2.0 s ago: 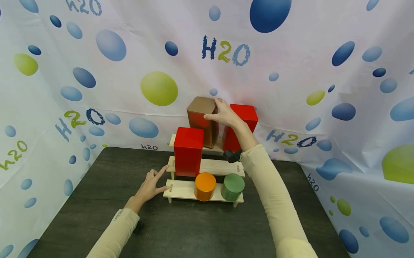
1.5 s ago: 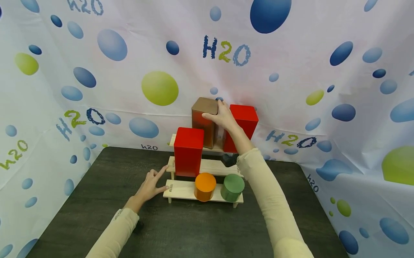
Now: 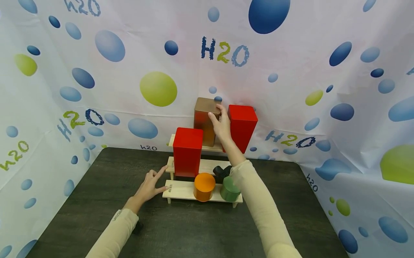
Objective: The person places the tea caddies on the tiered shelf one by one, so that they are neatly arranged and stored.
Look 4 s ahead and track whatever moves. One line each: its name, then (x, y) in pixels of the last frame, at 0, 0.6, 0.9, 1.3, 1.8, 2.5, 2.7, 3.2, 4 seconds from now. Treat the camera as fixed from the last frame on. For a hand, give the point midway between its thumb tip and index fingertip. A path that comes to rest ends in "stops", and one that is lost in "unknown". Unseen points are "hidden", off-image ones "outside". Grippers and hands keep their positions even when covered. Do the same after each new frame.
right hand: (212, 108) (211, 109) (211, 110) (214, 110) (215, 113) (217, 113) (217, 113) (217, 117) (219, 126)

